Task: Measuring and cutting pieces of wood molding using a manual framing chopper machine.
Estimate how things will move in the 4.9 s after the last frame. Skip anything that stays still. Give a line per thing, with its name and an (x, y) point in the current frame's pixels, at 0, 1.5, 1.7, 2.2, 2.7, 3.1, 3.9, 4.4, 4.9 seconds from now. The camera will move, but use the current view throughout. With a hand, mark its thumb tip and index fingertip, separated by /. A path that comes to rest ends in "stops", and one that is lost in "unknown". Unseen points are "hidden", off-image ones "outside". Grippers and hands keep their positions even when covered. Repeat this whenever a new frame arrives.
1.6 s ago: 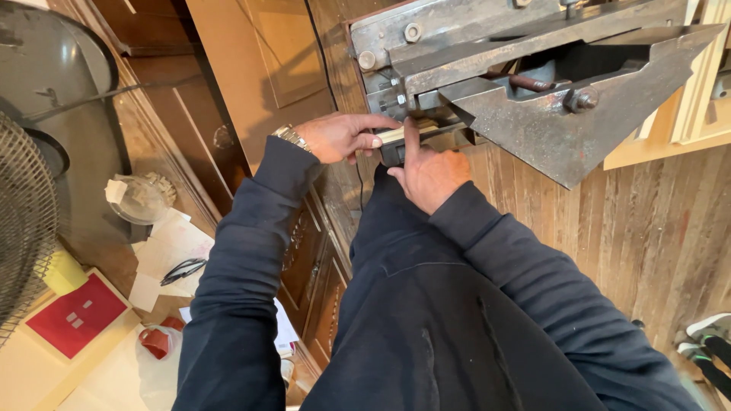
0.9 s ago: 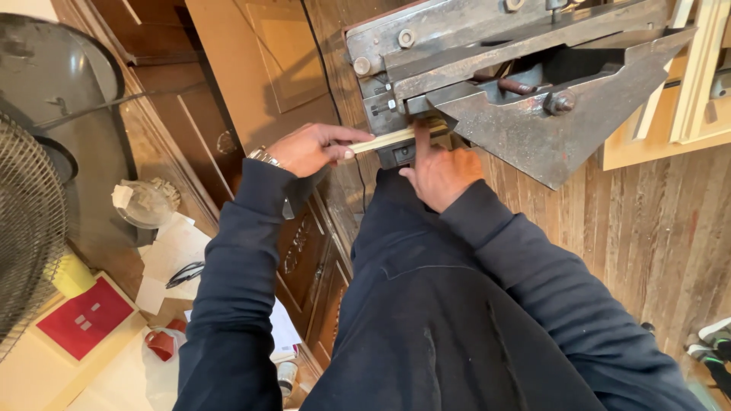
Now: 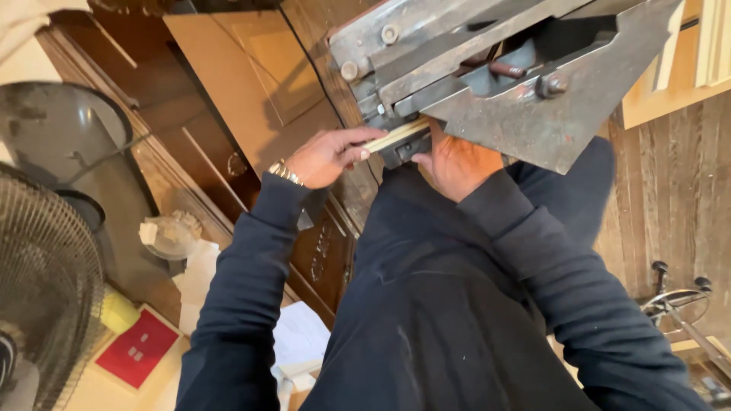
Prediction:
short pale wood molding strip: (393, 134) (394, 137) (394, 136) (391, 136) (391, 135) (395, 133) (267, 200) (397, 253) (587, 201)
short pale wood molding strip: (395, 138) (398, 141) (399, 140) (397, 142) (397, 142) (398, 141) (258, 210) (406, 262) (616, 201)
left hand: (365, 152)/(383, 132) (357, 156)/(383, 136) (357, 155)/(382, 137) (359, 153)/(380, 134) (360, 151)/(382, 131) (363, 148)/(384, 131) (273, 240)/(286, 211) (373, 281)/(392, 266) (541, 235)/(547, 222)
right hand: (413, 160)/(431, 108) (415, 165)/(434, 106) (416, 164)/(433, 107) (414, 163)/(433, 116) (415, 161)/(432, 112) (417, 160)/(442, 102) (409, 165)/(415, 140) (431, 251)/(435, 239) (554, 209)/(537, 203)

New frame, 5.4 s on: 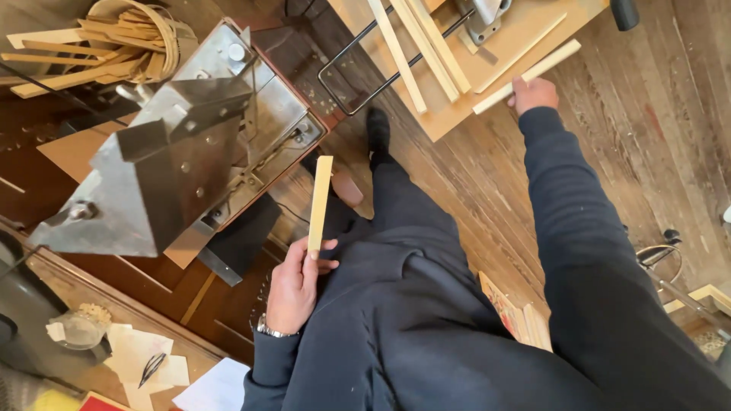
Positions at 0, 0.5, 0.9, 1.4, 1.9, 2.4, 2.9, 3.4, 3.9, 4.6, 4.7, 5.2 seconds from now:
short pale wood molding strip: (320, 208) (322, 203) (340, 154) (355, 64) (362, 80) stops
long pale wood molding strip: (396, 51) (396, 51) (396, 51) (386, 37) (389, 63) (378, 200) (344, 227) (355, 224) (354, 212) (372, 198) (384, 194) (405, 178)
long pale wood molding strip: (425, 46) (425, 46) (425, 46) (399, 22) (395, 61) (386, 199) (383, 215) (355, 231) (354, 219) (513, 141) (456, 149) (432, 146)
left hand: (313, 253)/(321, 240) (320, 248)/(328, 237) (355, 187)/(352, 183) (376, 95)/(368, 106) (368, 124)/(369, 127) (343, 147)/(343, 134) (300, 189)/(286, 163) (300, 190)/(287, 167) (297, 180)/(282, 157) (319, 153)/(300, 127) (356, 144)/(340, 112) (395, 155)/(378, 120)
right hand: (517, 77)/(514, 94) (521, 71)/(515, 85) (413, 93)/(416, 93) (388, 62)/(418, 34) (393, 81)/(413, 63) (391, 230)/(399, 201) (390, 225)/(384, 214) (372, 233)/(377, 225) (375, 225)/(378, 215) (496, 172)/(493, 168) (450, 180)/(449, 172) (412, 173)/(410, 164)

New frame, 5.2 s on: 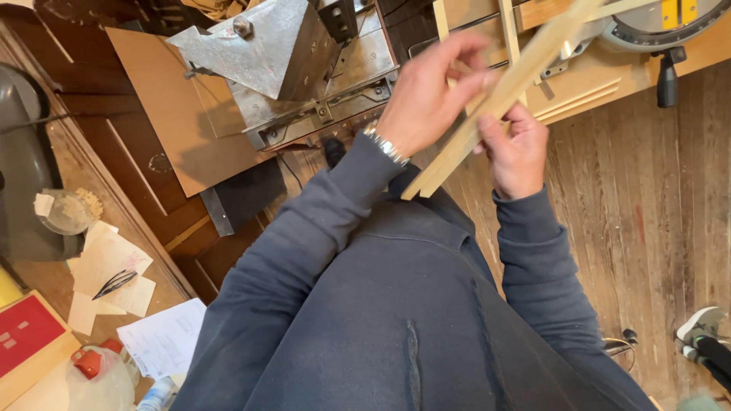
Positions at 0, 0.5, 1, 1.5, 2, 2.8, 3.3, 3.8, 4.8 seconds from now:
long pale wood molding strip: (474, 118) (402, 154) (236, 138) (255, 132) (225, 127) (235, 126) (237, 123) (236, 123) (223, 109)
long pale wood molding strip: (508, 94) (413, 153) (241, 136) (259, 131) (227, 126) (238, 126) (239, 123) (238, 123) (228, 109)
left hand: (486, 79)/(483, 42) (350, 189)/(352, 183) (212, 161)/(212, 153) (234, 155)/(227, 143) (206, 148)/(200, 158) (207, 146)/(207, 146) (209, 143)/(203, 141) (206, 146)/(201, 144) (230, 95)/(232, 89)
right hand: (480, 116)/(478, 111) (438, 143)/(432, 135) (342, 164)/(341, 150) (289, 129)/(274, 113) (255, 122)/(248, 114) (267, 113)/(270, 110) (272, 111)/(276, 107) (276, 110)/(275, 105) (266, 100)/(264, 92)

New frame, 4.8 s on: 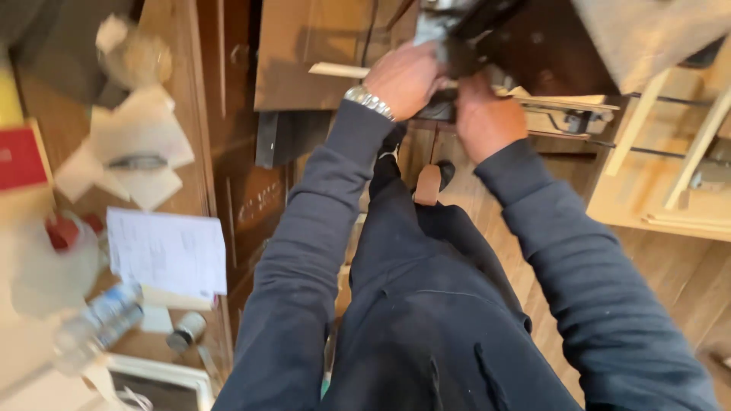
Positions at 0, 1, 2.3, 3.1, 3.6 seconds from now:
long pale wood molding strip: (417, 80) (438, 82) (396, 68) (423, 74) (423, 77)
long pale wood molding strip: (420, 83) (440, 86) (398, 73) (425, 78) (424, 82)
left hand: (440, 74)/(442, 69) (427, 82)/(443, 79) (420, 76)/(434, 70) (421, 82)/(437, 77) (417, 84)/(443, 79)
right hand: (463, 100)/(466, 91) (460, 215)/(463, 204) (445, 74)/(452, 73) (426, 100)/(453, 52) (417, 110)/(444, 69)

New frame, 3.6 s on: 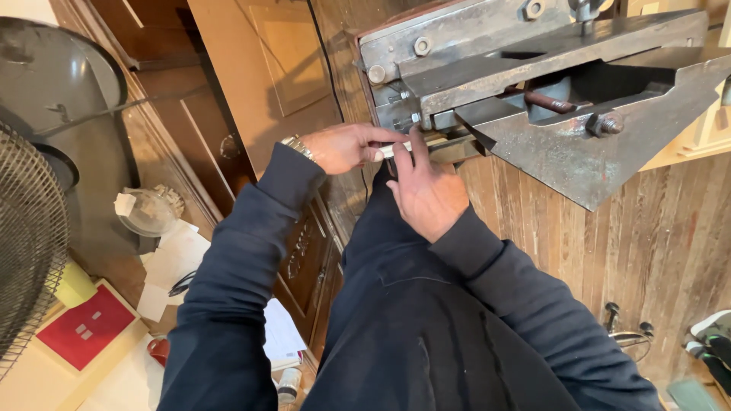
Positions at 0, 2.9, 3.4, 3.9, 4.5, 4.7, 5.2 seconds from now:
long pale wood molding strip: (386, 151) (360, 161) (357, 153) (364, 157) (389, 153) stops
long pale wood molding strip: (388, 154) (362, 162) (360, 154) (367, 158) (390, 156) stops
right hand: (392, 186)/(402, 145) (409, 190)/(403, 158) (411, 185)/(410, 148) (408, 192)/(408, 142) (402, 196)/(401, 143) (403, 194)/(402, 140) (404, 190)/(406, 139)

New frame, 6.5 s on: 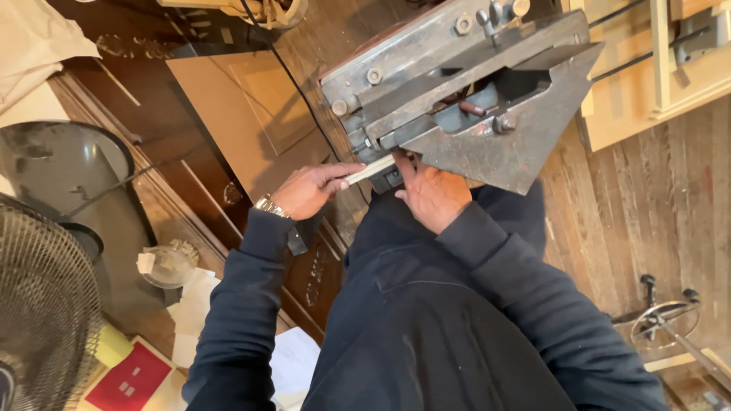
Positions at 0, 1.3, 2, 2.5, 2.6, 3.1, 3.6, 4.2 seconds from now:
long pale wood molding strip: (368, 170) (366, 172) (367, 173) (366, 174) (367, 174) (366, 175) (368, 175) (268, 221)
long pale wood molding strip: (370, 172) (368, 175) (370, 176) (368, 177) (369, 177) (369, 178) (370, 178) (273, 222)
left hand: (342, 184)/(360, 167) (341, 186)/(360, 169) (343, 189)/(359, 171) (343, 190)/(358, 172) (343, 190)/(359, 173) (342, 188)/(359, 173) (343, 190)/(360, 172) (258, 240)/(272, 219)

